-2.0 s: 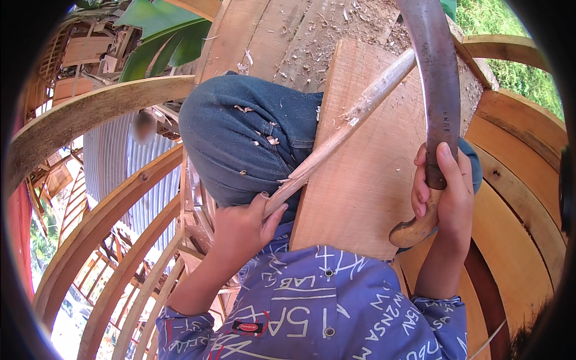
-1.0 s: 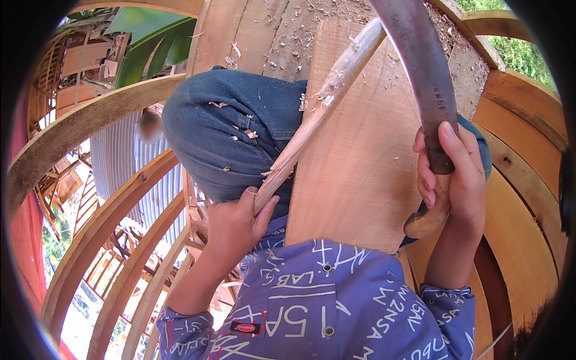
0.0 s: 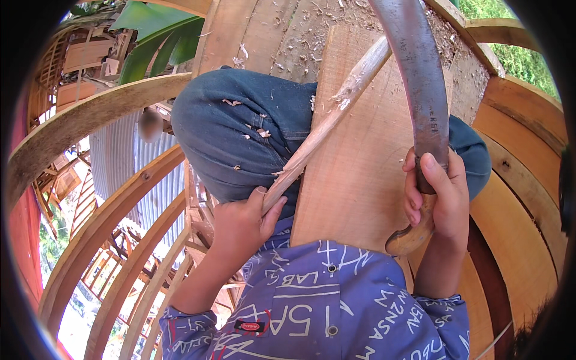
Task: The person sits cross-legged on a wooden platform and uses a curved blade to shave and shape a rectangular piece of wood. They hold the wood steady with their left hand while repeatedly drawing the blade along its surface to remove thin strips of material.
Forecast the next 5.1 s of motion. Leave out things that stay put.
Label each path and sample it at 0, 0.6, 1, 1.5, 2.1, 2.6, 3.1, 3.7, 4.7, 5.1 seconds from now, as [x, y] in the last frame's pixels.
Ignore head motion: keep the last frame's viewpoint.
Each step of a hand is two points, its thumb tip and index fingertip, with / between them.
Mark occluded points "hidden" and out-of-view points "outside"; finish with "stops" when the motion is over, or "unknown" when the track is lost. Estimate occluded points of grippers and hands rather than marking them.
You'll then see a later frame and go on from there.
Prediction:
curved machete with wooden handle: [426, 90] [447, 109] [458, 117] [437, 122] [444, 113] [383, 138] [418, 109] [453, 90] [428, 104] [439, 103]
long shaved wooden stick: [328, 124] [342, 183] [343, 162] [338, 167] [346, 165] [358, 162] [358, 155] [355, 149] [354, 153] [357, 158]
left hand: [281, 202]/[264, 193] [248, 224]/[243, 210] [244, 228]/[239, 214] [244, 231]/[242, 219] [254, 232]/[249, 217] [256, 229]/[252, 217] [260, 226]/[255, 213] [263, 223]/[256, 201] stops
right hand: [426, 149]/[408, 167] [451, 171]/[426, 185] [460, 178]/[432, 191] [435, 187]/[418, 202] [450, 177]/[426, 198] [412, 210]/[398, 228] [437, 185]/[418, 205] [446, 167]/[460, 133] [439, 190]/[460, 147] [441, 195]/[464, 152]

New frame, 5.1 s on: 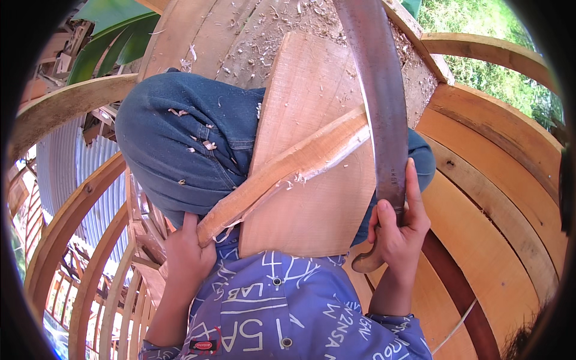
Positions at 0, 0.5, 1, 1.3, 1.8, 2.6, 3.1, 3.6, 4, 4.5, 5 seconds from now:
curved machete with wooden handle: [385, 108] [417, 101] [310, 135] [388, 96] [373, 107] [371, 105] [385, 101] [348, 103] [325, 112] [410, 113] [365, 126]
long shaved wooden stick: [295, 164] [300, 154] [295, 157] [301, 157] [298, 146] [284, 155] [281, 152] [279, 146] [279, 144] [287, 152] [290, 157]
left hand: [205, 237]/[197, 211] [211, 231]/[203, 208] [213, 227]/[207, 205] [223, 222]/[215, 200] [224, 210]/[215, 192] [212, 221]/[204, 204] [212, 222]/[205, 206] [208, 221]/[203, 207] [205, 224]/[200, 205] [203, 231]/[199, 211] [202, 233]/[200, 211]
right hand: [386, 199]/[410, 157] [394, 191]/[417, 153] [359, 219]/[368, 182] [387, 194]/[407, 156] [382, 189]/[403, 156] [372, 206]/[392, 173] [372, 207]/[393, 175] [363, 214]/[379, 181] [356, 221]/[370, 183] [383, 206]/[411, 171] [370, 220]/[392, 186]

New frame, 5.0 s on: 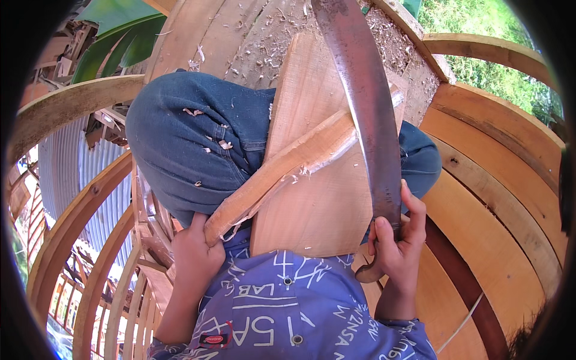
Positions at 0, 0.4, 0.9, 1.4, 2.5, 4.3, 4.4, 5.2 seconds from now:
curved machete with wooden handle: [375, 121] [390, 120] [384, 124] [307, 145] [414, 70] [302, 113] [300, 114] [404, 37]
long shaved wooden stick: [301, 157] [298, 150] [297, 147] [284, 158] [259, 127] [278, 141] [277, 142] [288, 137]
left hand: [213, 235]/[210, 212] [213, 233]/[213, 210] [214, 235]/[213, 212] [210, 235]/[211, 217] [205, 233]/[201, 228] [221, 222]/[213, 228] [221, 222]/[213, 228] [218, 224]/[216, 224]
right hand: [384, 214]/[404, 178] [392, 215]/[410, 179] [383, 218]/[405, 183] [359, 235]/[370, 201] [399, 119]/[414, 86] [389, 158]/[396, 145] [390, 158]/[396, 146] [424, 129]/[430, 131]

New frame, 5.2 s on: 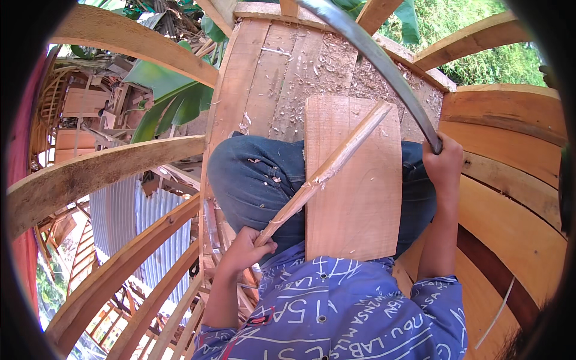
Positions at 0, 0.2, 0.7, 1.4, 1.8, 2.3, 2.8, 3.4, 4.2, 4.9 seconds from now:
curved machete with wooden handle: [389, 72] [372, 84] [352, 81] [314, 140] [402, 54] [354, 75] [350, 84] [355, 73] [352, 71] [349, 75]
long shaved wooden stick: [322, 175] [320, 170] [315, 169] [309, 169] [301, 167] [365, 182] [342, 226] stops
left hand: [275, 246]/[273, 247] [273, 247]/[272, 247] [274, 245]/[272, 248] [276, 241]/[272, 247] [270, 241]/[263, 247] [324, 237]/[311, 230] unknown
right hand: [425, 143]/[431, 144] [421, 158]/[428, 160] [415, 142]/[422, 138] [389, 155]/[394, 149] [430, 123]/[432, 124] [399, 121]/[403, 121] [397, 120]/[400, 116] stops

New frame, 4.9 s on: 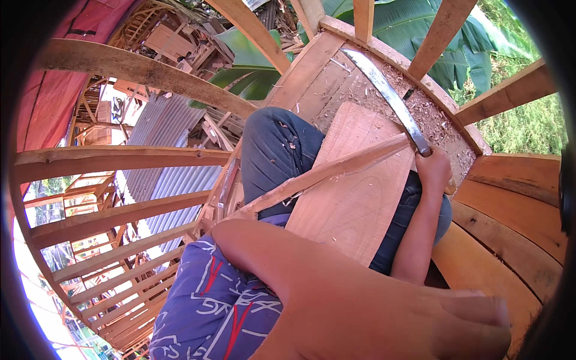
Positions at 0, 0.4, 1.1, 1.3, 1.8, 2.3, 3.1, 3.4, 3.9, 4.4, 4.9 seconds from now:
curved machete with wooden handle: [394, 103] [397, 105] [399, 108] [396, 109] [394, 111] [394, 108] [390, 106] [392, 107] [393, 107] [397, 110] [411, 100]
long shaved wooden stick: [320, 174] [320, 174] [320, 174] [320, 174] [320, 174] [320, 174] [320, 174] [320, 174] [320, 174] [320, 174] [336, 177]
left hand: outside outside outside outside outside outside outside outside outside/[379, 354] [312, 225]/[284, 206] [262, 222]/[254, 201]
right hand: [422, 152]/[429, 151] [423, 154]/[428, 149] [425, 157]/[430, 152] [422, 156]/[428, 151] [421, 157]/[427, 151] [422, 155]/[426, 149] [421, 156]/[426, 152] [422, 155]/[427, 150] [423, 155]/[428, 151] [423, 156]/[430, 150] [432, 155]/[441, 156]

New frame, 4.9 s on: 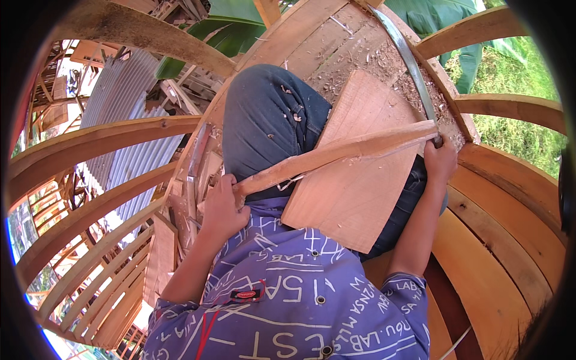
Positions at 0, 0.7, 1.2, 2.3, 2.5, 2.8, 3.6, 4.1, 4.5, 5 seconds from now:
curved machete with wooden handle: [416, 76] [449, 78] [387, 90] [489, 112] [370, 117] [345, 138] [481, 118] [378, 111] [338, 137] [344, 132]
long shaved wooden stick: [333, 153] [349, 158] [342, 158] [341, 156] [334, 155] [318, 162] [342, 153] [331, 146] [308, 157] [319, 154]
left hand: [243, 204]/[233, 181] [249, 210]/[243, 195] [248, 209]/[241, 194] [247, 207]/[240, 194] [246, 207]/[238, 193] [247, 207]/[237, 198] [247, 205]/[239, 191] stops
right hand: [431, 137]/[438, 139] [439, 155]/[444, 174] [418, 173]/[426, 180] [472, 180]/[474, 194] [428, 171]/[433, 181] [419, 162]/[425, 168] [470, 190]/[473, 197] [434, 159]/[439, 171] [407, 168]/[413, 176] [406, 169]/[414, 179]

